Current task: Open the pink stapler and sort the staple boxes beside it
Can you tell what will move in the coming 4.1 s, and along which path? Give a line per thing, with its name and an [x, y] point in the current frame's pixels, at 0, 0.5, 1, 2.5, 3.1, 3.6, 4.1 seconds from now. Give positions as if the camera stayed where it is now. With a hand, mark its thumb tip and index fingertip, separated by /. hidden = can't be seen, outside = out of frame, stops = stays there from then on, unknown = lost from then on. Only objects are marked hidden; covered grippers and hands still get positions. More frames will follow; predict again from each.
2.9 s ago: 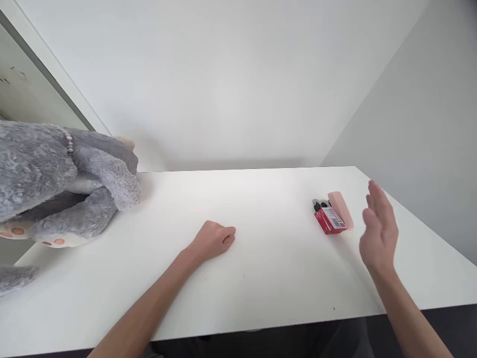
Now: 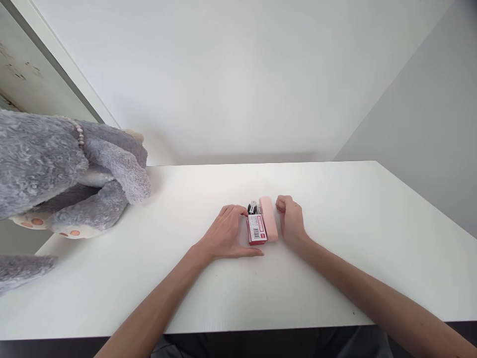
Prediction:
pink stapler: [269, 219] [269, 219] [269, 219] [269, 219] [269, 219] [269, 219] [261, 213]
red and white staple box: [257, 228] [257, 228] [247, 219] [186, 211] [169, 223] stops
red and white staple box: [257, 235] [257, 235] [248, 228] [184, 216] stops
red and white staple box: [257, 242] [257, 242] [248, 234] [197, 233] stops
left hand: [262, 258]/[251, 216] [259, 249]/[254, 218] [252, 240]/[242, 209] [192, 221]/[181, 193] [252, 232]/[264, 215] [220, 206]/[227, 194] [215, 207]/[214, 194]
right hand: [279, 199]/[290, 211] [281, 198]/[298, 213] [293, 194]/[306, 209] [300, 193]/[305, 209] [296, 193]/[302, 210] [277, 200]/[289, 214] [255, 221]/[262, 209]

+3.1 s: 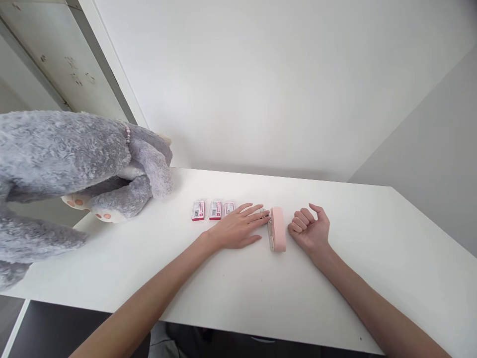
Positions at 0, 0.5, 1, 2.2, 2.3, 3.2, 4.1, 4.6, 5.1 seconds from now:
pink stapler: [277, 229] [277, 229] [271, 222] [265, 220] [265, 220] [267, 221] stops
left hand: [261, 238]/[275, 222] [233, 209]/[241, 199] [229, 209]/[229, 197] [257, 229]/[253, 226] [257, 230]/[253, 227] [258, 231]/[253, 230] [260, 238]/[256, 236] [262, 243]/[258, 232] [255, 237]/[265, 235]
right hand: [308, 206]/[312, 223] [289, 210]/[300, 224] [265, 227]/[273, 216] [266, 227]/[261, 217] stops

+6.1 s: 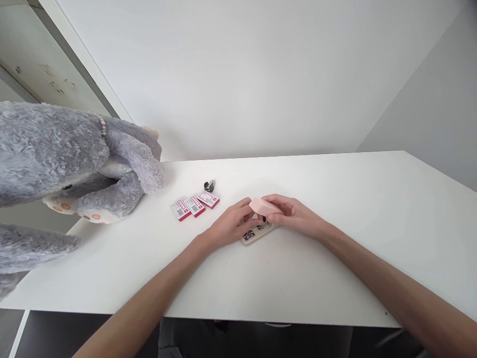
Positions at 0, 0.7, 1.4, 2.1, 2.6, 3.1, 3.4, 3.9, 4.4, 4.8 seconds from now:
pink stapler: [265, 212] [269, 203] [270, 199] [271, 200] [269, 203] [256, 205] [254, 215] [229, 186] stops
small metal staple strip: hidden [243, 194] [243, 198] [258, 205] [271, 192] [272, 190] [277, 184] stops
left hand: [263, 221]/[260, 223] [241, 188]/[239, 197] [243, 191]/[240, 195] [260, 208]/[254, 202] [259, 204]/[256, 209] [262, 218]/[262, 206] [267, 236]/[273, 202] [245, 202]/[237, 177] [242, 203]/[226, 177] [242, 203]/[227, 178]
right hand: [266, 216]/[256, 208] [269, 205]/[262, 194] [265, 202]/[268, 197] [261, 215]/[257, 203] [270, 197]/[270, 195] [274, 194]/[269, 192] [278, 187]/[276, 186] stops

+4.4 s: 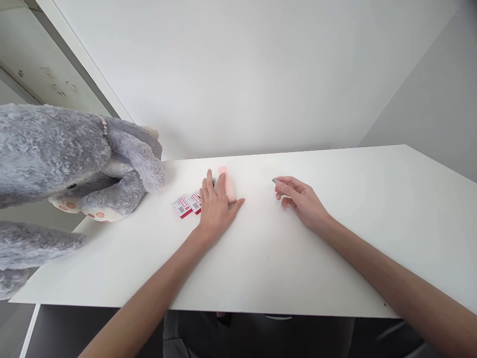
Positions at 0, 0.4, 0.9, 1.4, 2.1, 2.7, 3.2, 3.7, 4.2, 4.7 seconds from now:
red and white staple box: hidden hidden hidden hidden [250, 221] [254, 202] [253, 202] [260, 210] [264, 219] [273, 223]
small metal staple strip: [274, 180] [274, 180] [274, 181] [274, 181] [274, 181] [272, 183] [270, 185] [274, 182] [272, 185] [259, 210]
left hand: [242, 200]/[225, 174] [242, 200]/[226, 175] [240, 199]/[228, 177] [249, 198]/[237, 174] [259, 230]/[256, 206] [257, 209]/[249, 192] [258, 208]/[251, 192] [265, 219]/[258, 199] [247, 210]/[244, 199] [248, 213]/[251, 202]
right hand: [276, 184]/[274, 182] [276, 184]/[273, 183] [277, 184]/[272, 183] [276, 183]/[272, 183] [277, 183]/[273, 183] [276, 186]/[271, 185] [273, 189]/[268, 188] [276, 184]/[272, 183] [273, 189]/[270, 188] [260, 219]/[260, 211]

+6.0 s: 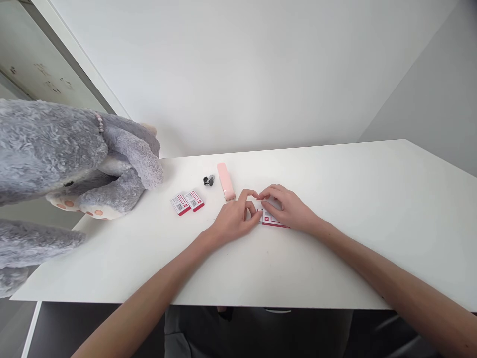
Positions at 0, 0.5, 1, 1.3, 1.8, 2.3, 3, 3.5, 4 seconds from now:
red and white staple box: [274, 217] [274, 218] [276, 218] [274, 209] [275, 208] [276, 208] [269, 198] [201, 166] [190, 180]
left hand: [261, 212]/[259, 202] [259, 217]/[267, 205] [270, 227]/[270, 214] [268, 217]/[267, 203] [269, 216]/[268, 201] [270, 218]/[268, 204] [262, 207]/[260, 195] [197, 170]/[199, 166] [199, 180]/[193, 179]
right hand: [264, 203]/[259, 204] [268, 200]/[261, 206] [276, 188]/[268, 192] [280, 185]/[272, 189] [284, 182]/[274, 186] [284, 181]/[275, 185] [285, 180]/[277, 186] [285, 186]/[274, 190] [280, 189]/[271, 194]

